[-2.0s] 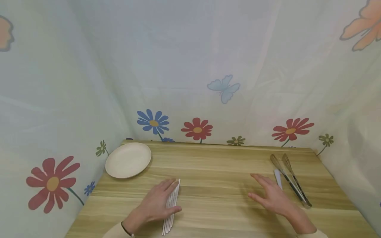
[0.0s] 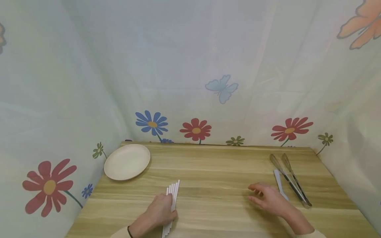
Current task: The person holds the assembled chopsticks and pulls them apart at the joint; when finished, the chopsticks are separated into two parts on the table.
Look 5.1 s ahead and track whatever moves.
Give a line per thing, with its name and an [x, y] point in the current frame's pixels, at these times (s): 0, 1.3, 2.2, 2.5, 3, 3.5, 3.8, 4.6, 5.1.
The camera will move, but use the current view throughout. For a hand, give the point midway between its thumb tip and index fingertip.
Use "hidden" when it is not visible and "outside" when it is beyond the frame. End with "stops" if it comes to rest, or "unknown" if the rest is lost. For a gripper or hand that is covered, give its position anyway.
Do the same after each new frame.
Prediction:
white chopstick tip half: [171, 218] [174, 205] [184, 198] [187, 196] [193, 194] [195, 193] [196, 193] [197, 189] [190, 184]
white chopstick handle half: [177, 190] [187, 192] [201, 192] [205, 192] [212, 192] [214, 191] [214, 192] [219, 189] [234, 185]
left hand: [170, 207] [171, 206] [179, 199] [183, 195] [187, 193] [190, 192] [191, 192] [191, 187] [186, 183]
right hand: [243, 191] [230, 190] [222, 189] [219, 188] [213, 189] [212, 191] [212, 192] [218, 186] [231, 184]

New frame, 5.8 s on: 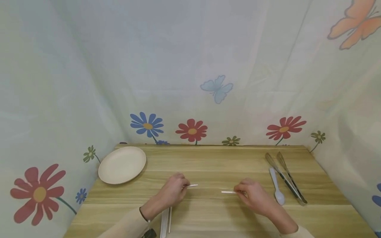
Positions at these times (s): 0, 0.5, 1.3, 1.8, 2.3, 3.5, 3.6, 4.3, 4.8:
white chopstick tip half: [189, 186] [190, 185] [193, 187] [194, 188] [197, 191] [197, 193] stops
white chopstick handle half: [233, 192] [233, 197] [236, 205] [238, 208] [238, 212] [239, 217] [239, 218] [239, 221] [239, 222]
left hand: [185, 185] [184, 184] [188, 185] [190, 186] [191, 189] [191, 192] stops
right hand: [230, 190] [231, 195] [233, 202] [233, 206] [234, 209] [236, 215] [236, 216] [234, 218] [234, 220]

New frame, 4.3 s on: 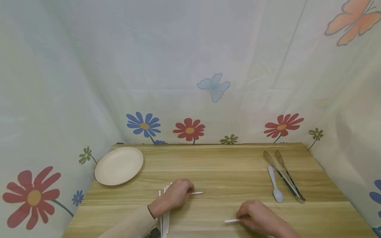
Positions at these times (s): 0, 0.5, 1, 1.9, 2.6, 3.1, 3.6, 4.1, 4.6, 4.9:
white chopstick tip half: [168, 222] [168, 222] [168, 222] hidden hidden hidden hidden [168, 214] stops
white chopstick handle half: [171, 184] [171, 184] [171, 184] [171, 184] [171, 184] [171, 184] [171, 184] [173, 193] [174, 190] [174, 189]
left hand: [189, 190] [187, 192] [183, 196] [177, 208] [173, 213] [171, 213] [169, 212] [166, 212] stops

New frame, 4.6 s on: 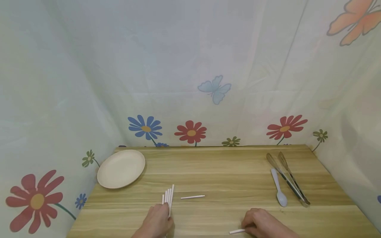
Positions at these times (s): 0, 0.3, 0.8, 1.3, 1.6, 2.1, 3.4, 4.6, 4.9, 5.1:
white chopstick tip half: [169, 217] [169, 217] [169, 215] [169, 214] [167, 213] [166, 207] [172, 195] [188, 189] [192, 188] [194, 188]
white chopstick handle half: [172, 195] [172, 195] [174, 195] [175, 196] [174, 193] [176, 187] [188, 184] [206, 186] [210, 187] [212, 188]
left hand: [166, 215] [166, 214] [166, 213] [164, 214] [163, 213] [162, 208] [169, 194] [184, 188] [186, 187] [188, 187]
right hand: [238, 227] [238, 227] [238, 227] [237, 227] [237, 227] [237, 227] [234, 217] [221, 191] [218, 188] [216, 187]

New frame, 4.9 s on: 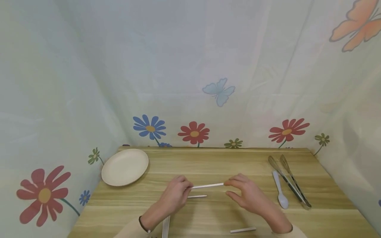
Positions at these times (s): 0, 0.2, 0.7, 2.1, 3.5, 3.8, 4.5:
white chopstick tip half: [195, 187] [197, 187] [201, 188] [202, 190] hidden [187, 183] [190, 183]
white chopstick handle half: [214, 185] [216, 186] [220, 188] [220, 189] hidden [237, 185] [242, 192]
left hand: [189, 186] [191, 186] [196, 186] [198, 188] unknown

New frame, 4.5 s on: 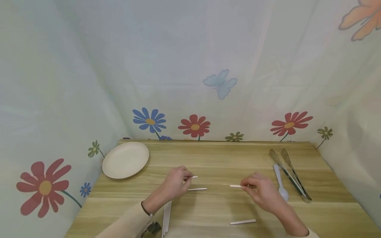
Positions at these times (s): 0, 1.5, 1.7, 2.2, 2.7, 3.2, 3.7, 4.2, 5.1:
white chopstick tip half: [190, 177] [197, 180] [198, 181] [199, 183] [199, 184] [199, 185] stops
white chopstick handle half: [242, 186] [243, 201] [243, 202] [243, 206] [243, 207] [242, 208] [243, 209] [243, 211] [242, 215]
left hand: [189, 177] [195, 178] [195, 179] [196, 181] [196, 183] [196, 184] stops
right hand: [236, 185] [236, 199] [236, 200] [235, 204] [235, 206] [234, 207] [235, 208] [235, 209] [235, 214]

